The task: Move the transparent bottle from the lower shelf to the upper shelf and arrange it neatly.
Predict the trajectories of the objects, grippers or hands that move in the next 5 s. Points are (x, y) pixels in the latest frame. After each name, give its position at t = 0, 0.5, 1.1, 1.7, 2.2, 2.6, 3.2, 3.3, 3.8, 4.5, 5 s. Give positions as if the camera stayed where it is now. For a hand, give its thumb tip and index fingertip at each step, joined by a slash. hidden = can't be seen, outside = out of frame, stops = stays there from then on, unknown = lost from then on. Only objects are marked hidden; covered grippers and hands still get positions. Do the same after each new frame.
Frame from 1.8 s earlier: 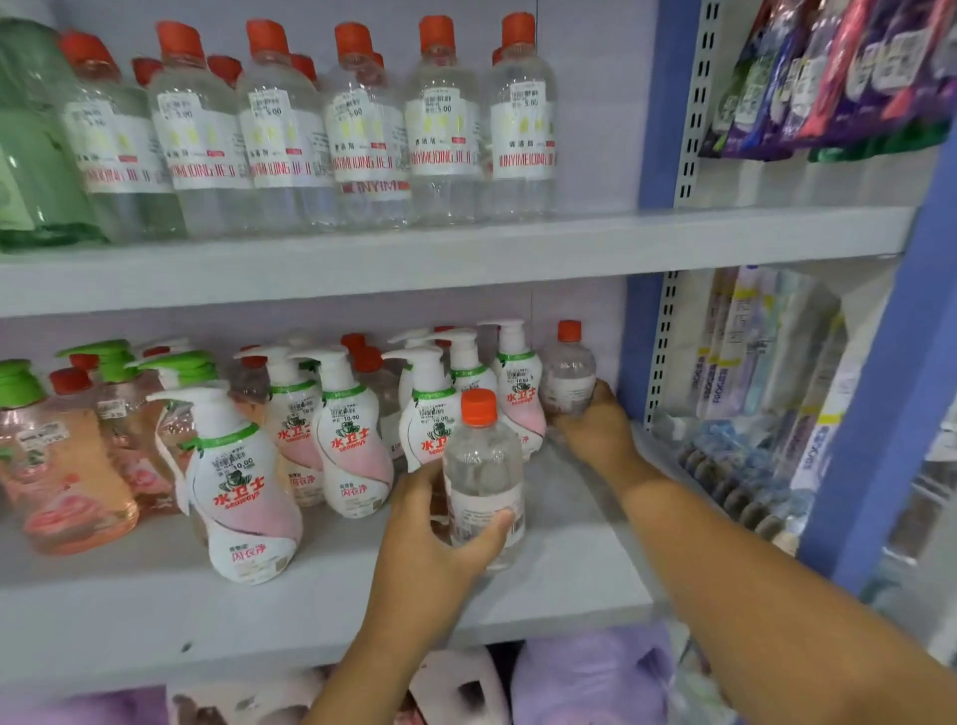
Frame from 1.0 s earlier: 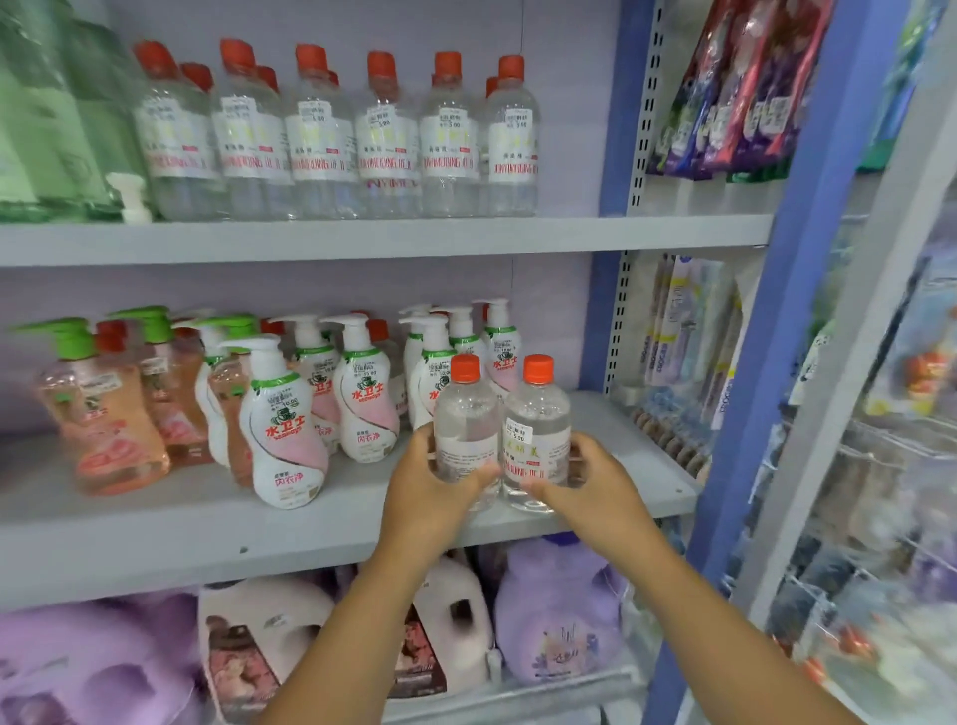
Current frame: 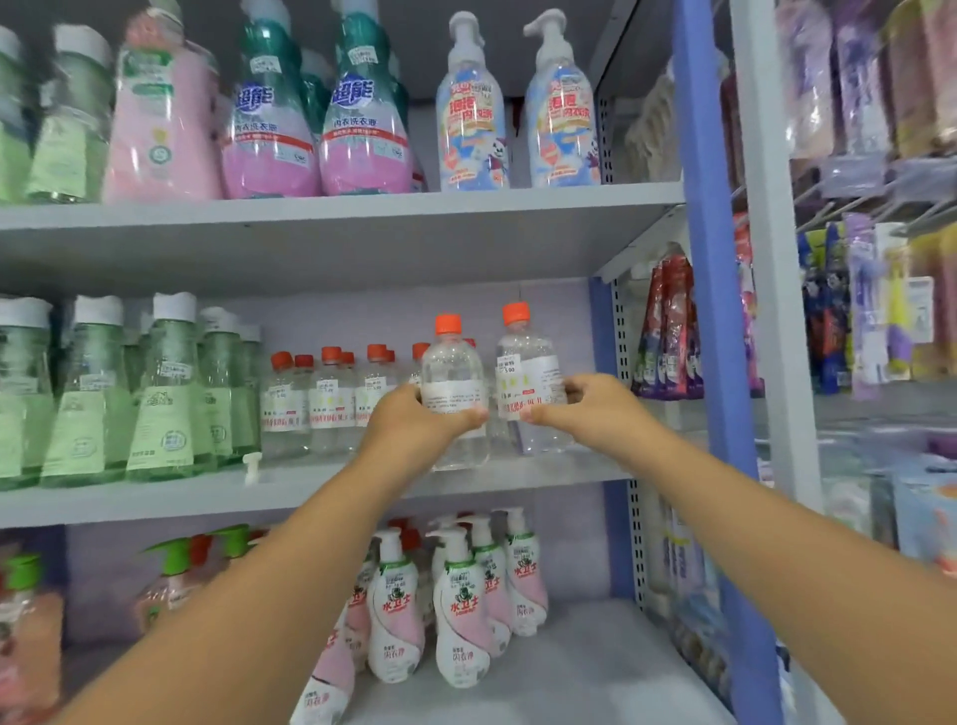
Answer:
clear bottle with orange cap: (453, 393) (469, 397) (466, 395) (469, 393) stops
white and pink pump bottle: (326, 673) (326, 673) (326, 673) (326, 673) (326, 673) (326, 673) (351, 645) (384, 638) (498, 620) stops
white and pink pump bottle: (462, 613) (462, 613) (462, 613) (462, 613) (462, 613) (462, 613) (470, 612) (505, 602) (586, 601) hidden hidden
peach bottle with green pump: (169, 598) (169, 598) (169, 598) (169, 598) (169, 598) (169, 598) (169, 598) (169, 598) (169, 598) (167, 624) (27, 677)
peach bottle with green pump: (291, 607) (291, 607) (291, 607) (291, 607) (291, 607) (291, 607) (291, 607) (291, 607) (291, 607) (294, 620) (128, 658)
left hand: (490, 412)/(461, 401) (478, 424)/(475, 410) (477, 425)/(450, 403) (487, 423)/(456, 401) (492, 416)/(452, 394) (317, 637)/(316, 626) (349, 679)/(337, 640) (383, 674)/(368, 639) (506, 651)/(481, 611) (184, 652)/(158, 614) (30, 713)/(30, 664)
right hand: (520, 412)/(530, 395) (521, 424)/(526, 407) (512, 425)/(523, 407) (508, 424)/(522, 400) (510, 426)/(526, 403) (495, 586)/(488, 578) (446, 637)/(476, 606) (481, 627)/(506, 602) (565, 618)/(606, 600) (246, 662)/(312, 631) (85, 703)/(139, 671)

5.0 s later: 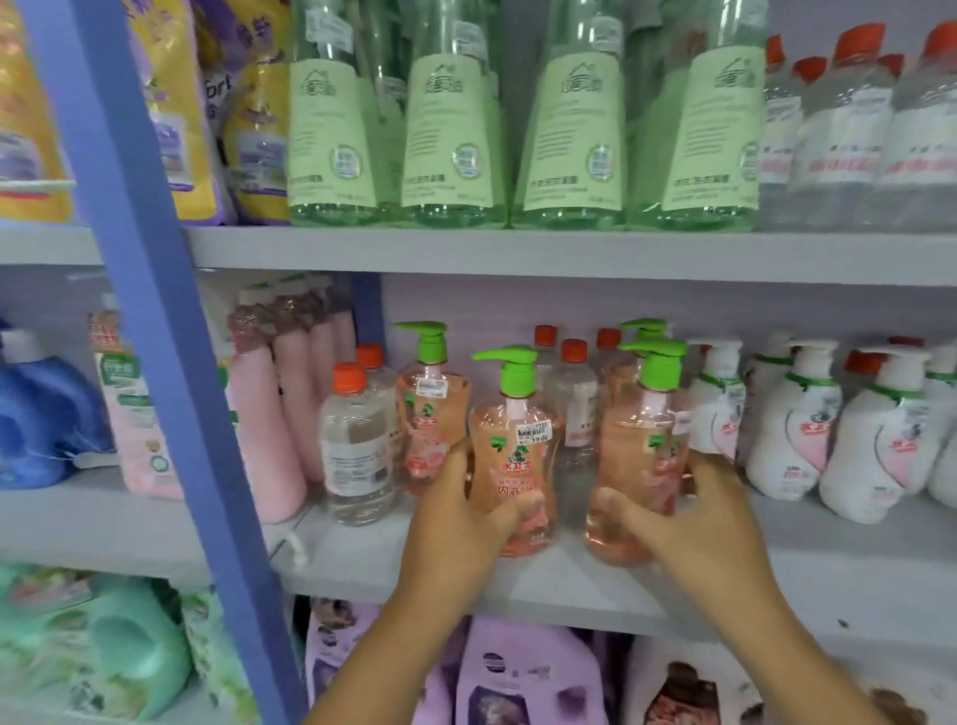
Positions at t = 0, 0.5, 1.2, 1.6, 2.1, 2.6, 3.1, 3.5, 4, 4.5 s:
clear bottle with orange cap: (356, 445) (356, 437) (325, 506) (307, 532) (313, 527) (370, 551) outside outside outside outside
clear bottle with orange cap: (381, 401) (381, 401) (372, 400) (357, 409) (403, 495) (492, 512) outside hidden outside outside
peach bottle with green pump: (513, 460) (518, 435) stops
peach bottle with green pump: (640, 460) (594, 450) stops
left hand: (539, 499)/(505, 447) (384, 440)/(323, 411) (365, 526)/(293, 461) (342, 555)/(273, 478) (340, 545)/(281, 475) (439, 587)/(363, 515) unknown
right hand: (602, 500)/(641, 474) (564, 471)/(627, 424) (367, 358)/(376, 350) (359, 377)/(368, 365) (361, 485)/(395, 400) (458, 594)/(509, 507) unknown

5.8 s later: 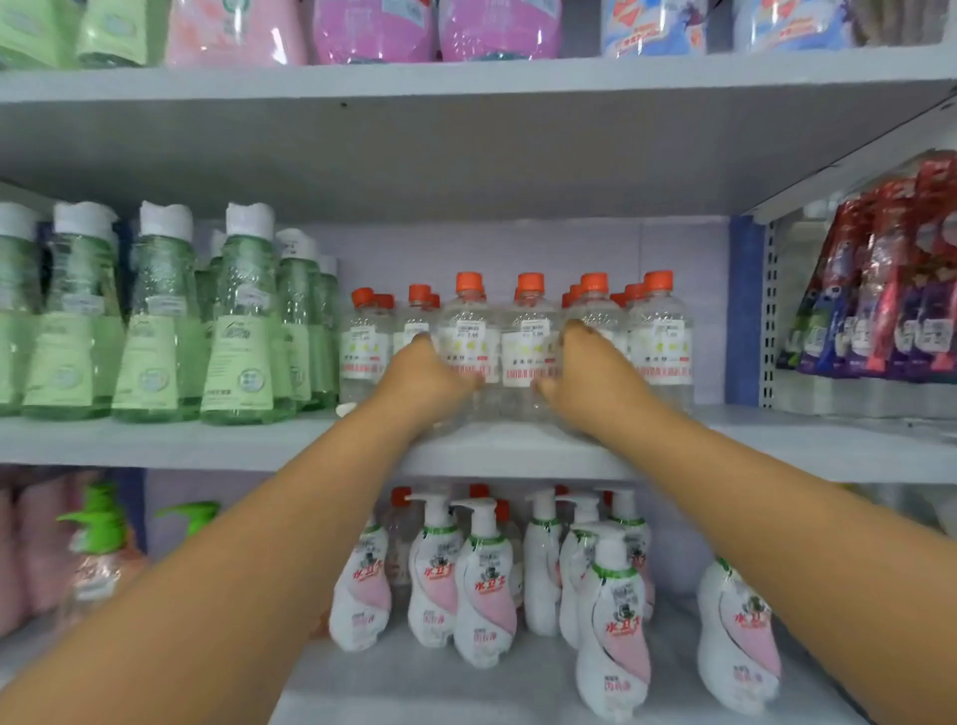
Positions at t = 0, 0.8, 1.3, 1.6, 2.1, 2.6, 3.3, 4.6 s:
peach bottle with green pump: (105, 583) (105, 583) (112, 618) (112, 619) (112, 619) (92, 609) (103, 606) (102, 604)
peach bottle with green pump: (197, 603) (197, 603) (208, 607) (210, 609) (179, 610) (163, 624) stops
peach bottle with green pump: (86, 557) (86, 557) (86, 557) (106, 575) (121, 556) (164, 543) stops
peach bottle with green pump: (310, 553) (310, 553) (310, 553) (310, 553) (310, 553) (310, 553) (290, 560) (155, 540)
left hand: (483, 369)/(442, 343) (45, 664)/(15, 651) (65, 659)/(89, 605) (77, 584)/(63, 545) (63, 614)/(67, 592) (60, 657)/(73, 593) (68, 651)/(85, 603) (53, 634)/(65, 595)
right hand: (537, 380)/(560, 348) (200, 692)/(244, 637) (196, 661)/(211, 612) (177, 668)/(213, 605) (109, 658)/(205, 603) (126, 689)/(157, 624) (272, 505)/(314, 468) (170, 503)/(222, 469)

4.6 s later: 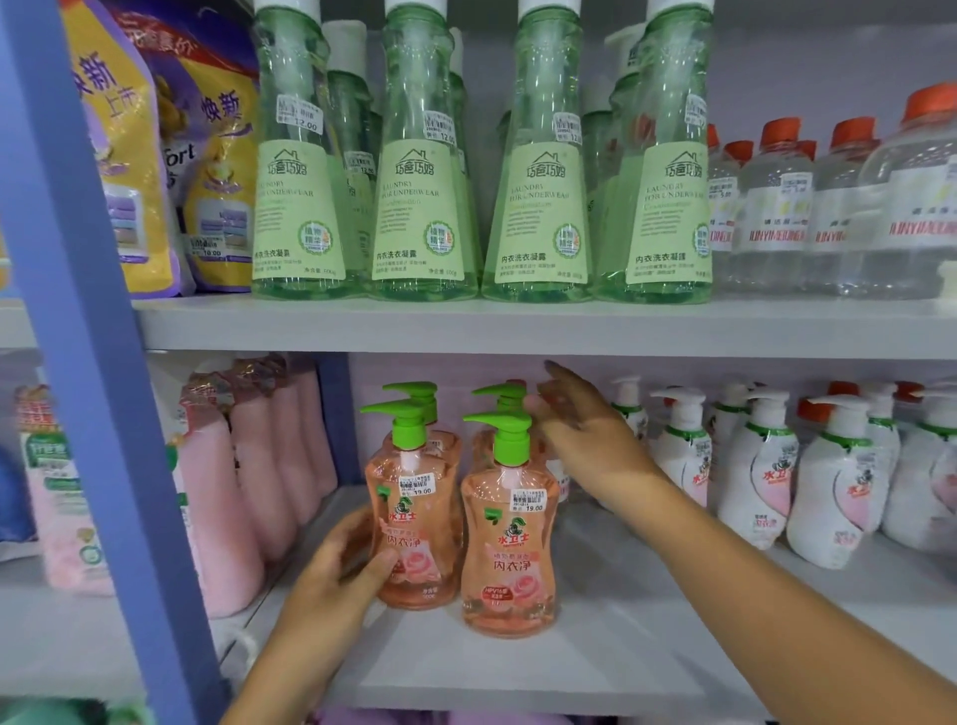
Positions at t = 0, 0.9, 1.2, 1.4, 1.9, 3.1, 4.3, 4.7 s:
peach bottle with green pump: (413, 516) (398, 520) (392, 523) (387, 521) (386, 529) (399, 511) stops
peach bottle with green pump: (510, 535) (490, 516) (488, 530) (481, 534) (484, 520) stops
peach bottle with green pump: (437, 451) (429, 446) (424, 449) (421, 449) (422, 450) (408, 448) (419, 455) (419, 455)
peach bottle with green pump: (493, 448) (474, 445) (467, 451) (462, 452) (466, 449) (474, 448) (464, 450) (489, 449)
left hand: (406, 550)/(385, 508) (429, 523)/(412, 471) (424, 540)/(390, 466) (433, 537)/(395, 471) (424, 536)/(395, 472) (353, 391)/(384, 399) (516, 575)/(498, 550) (542, 599)/(547, 571)
right hand: (518, 406)/(537, 367) (457, 563)/(497, 477) (458, 587)/(475, 506) (452, 592)/(476, 503) (449, 570)/(490, 471) (495, 388)/(492, 384) (481, 433)/(465, 424) (544, 374)/(537, 378)

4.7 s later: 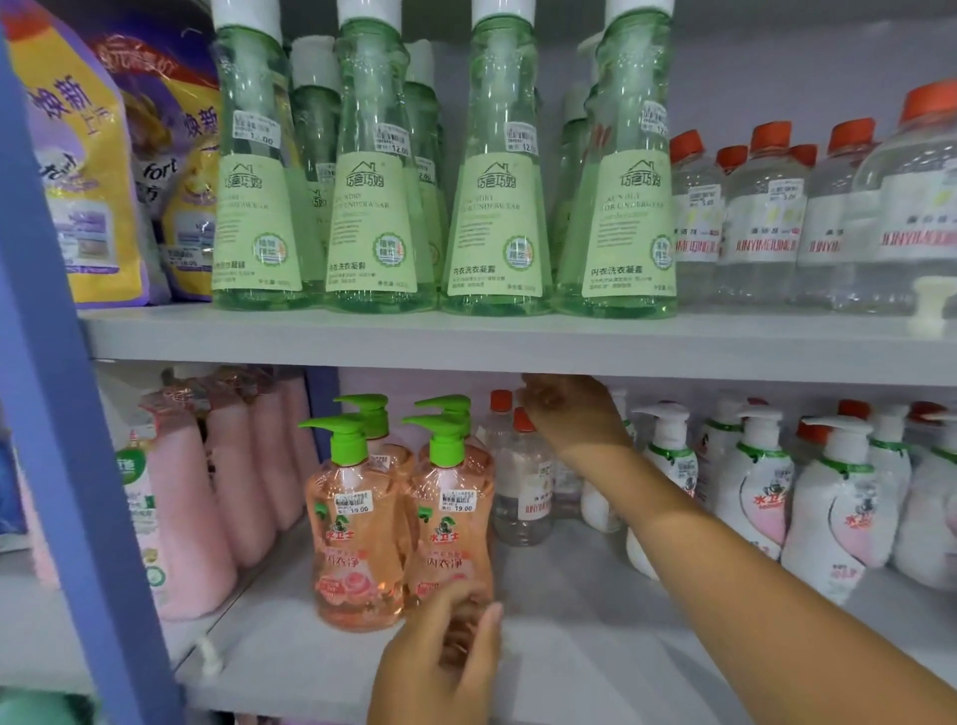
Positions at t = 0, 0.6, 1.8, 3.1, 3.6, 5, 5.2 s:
clear bottle with orange cap: (523, 478) (583, 549) (535, 580) outside (759, 198) (715, 203) (715, 203)
clear bottle with orange cap: (561, 444) (561, 444) (657, 581) outside (878, 195) (811, 199) (811, 199)
white and pink pump bottle: (667, 475) (667, 475) (667, 475) (667, 475) (667, 475) (672, 499) (662, 494)
left hand: (500, 620)/(500, 591) (647, 614)/(551, 513) (578, 658)/(514, 561) outside (845, 241)/(784, 201) (713, 532)/(667, 492) (693, 522)/(659, 488)
right hand: (519, 386)/(514, 389) (559, 483)/(569, 467) (644, 573)/(651, 492) outside (885, 228)/(919, 223) (831, 567)/(834, 550) (766, 568)/(769, 549)

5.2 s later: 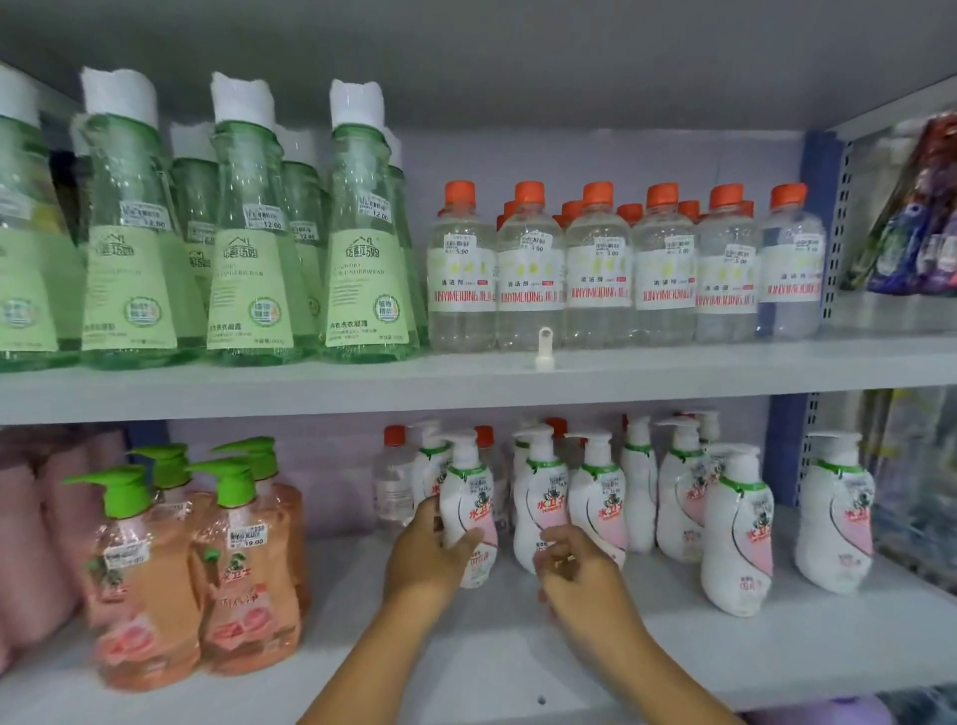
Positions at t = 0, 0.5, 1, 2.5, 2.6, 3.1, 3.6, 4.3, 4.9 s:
clear bottle with orange cap: (395, 481) (395, 481) (391, 477) (428, 564) (431, 564) (461, 576) outside (793, 258) (799, 260)
clear bottle with orange cap: (490, 475) (490, 475) (490, 475) (510, 566) (511, 565) (549, 574) (940, 304) (874, 254) (860, 259)
white and pink pump bottle: (468, 511) (530, 547) (641, 539) stops
left hand: (483, 533)/(460, 506) (491, 529)/(507, 538) (407, 480)/(386, 467) (436, 586)/(418, 548) (440, 605)/(423, 550) (501, 646)/(457, 569) outside/(892, 310) (855, 288)/(748, 265) (837, 306)/(762, 275)
right hand: (538, 565)/(536, 548) (512, 586)/(533, 520) (605, 572)/(656, 520) (497, 542)/(525, 478) (476, 603)/(519, 531) (521, 634)/(550, 571) outside (882, 279)/(907, 266) (869, 300)/(894, 273)

